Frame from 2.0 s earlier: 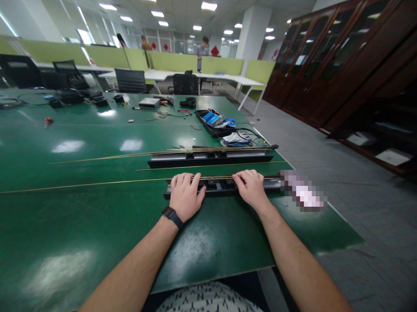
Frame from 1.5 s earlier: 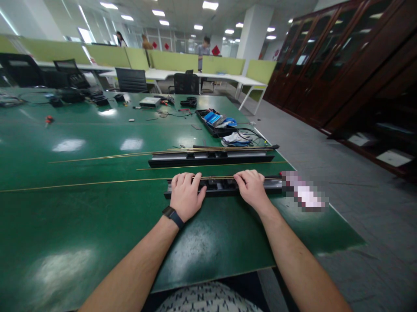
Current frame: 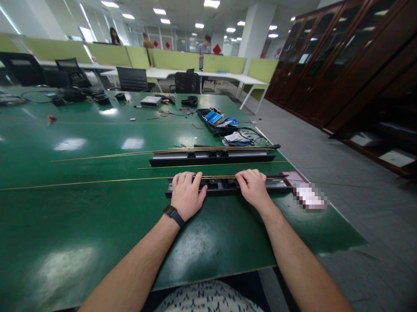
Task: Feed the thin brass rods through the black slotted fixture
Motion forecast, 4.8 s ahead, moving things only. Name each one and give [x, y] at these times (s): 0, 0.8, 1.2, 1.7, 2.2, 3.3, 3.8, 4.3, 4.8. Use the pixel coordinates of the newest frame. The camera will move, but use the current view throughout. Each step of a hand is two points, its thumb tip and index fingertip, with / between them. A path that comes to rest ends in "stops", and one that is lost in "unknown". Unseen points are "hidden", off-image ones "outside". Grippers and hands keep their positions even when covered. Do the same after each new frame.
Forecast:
right hand: [237, 175]/[236, 179] [237, 175]/[236, 180] [237, 175]/[236, 179] [237, 175]/[236, 179] [238, 175]/[240, 181] [240, 175]/[245, 184] [239, 176]/[240, 180] [238, 178]/[235, 178] [240, 177]/[239, 180]

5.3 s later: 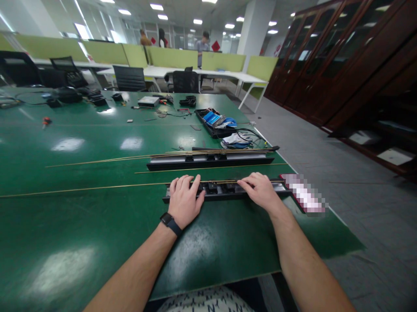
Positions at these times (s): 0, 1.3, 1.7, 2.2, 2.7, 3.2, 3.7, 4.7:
thin brass rod: [132, 185] [130, 186] [129, 186] [114, 187] [111, 188] stops
thin brass rod: [277, 181] [292, 181] [307, 176] [247, 161] [227, 166] [221, 168] [211, 167] [203, 169]
right hand: [239, 181]/[240, 185] [253, 180]/[254, 185] [258, 170]/[259, 176] [190, 160]/[197, 165] [157, 164]/[169, 168] [157, 173]/[153, 173] [141, 173]/[138, 173] [200, 168]/[196, 165]

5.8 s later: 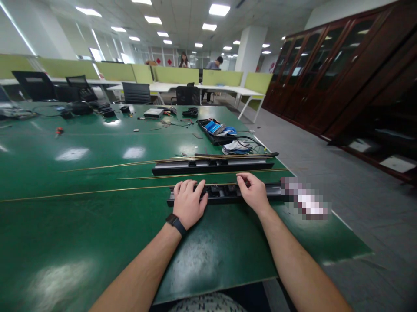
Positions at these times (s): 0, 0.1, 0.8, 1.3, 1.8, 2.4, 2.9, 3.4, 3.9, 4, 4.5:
right hand: [239, 178]/[237, 177] [238, 178]/[236, 177] [234, 181]/[234, 183] [236, 181]/[236, 185] stops

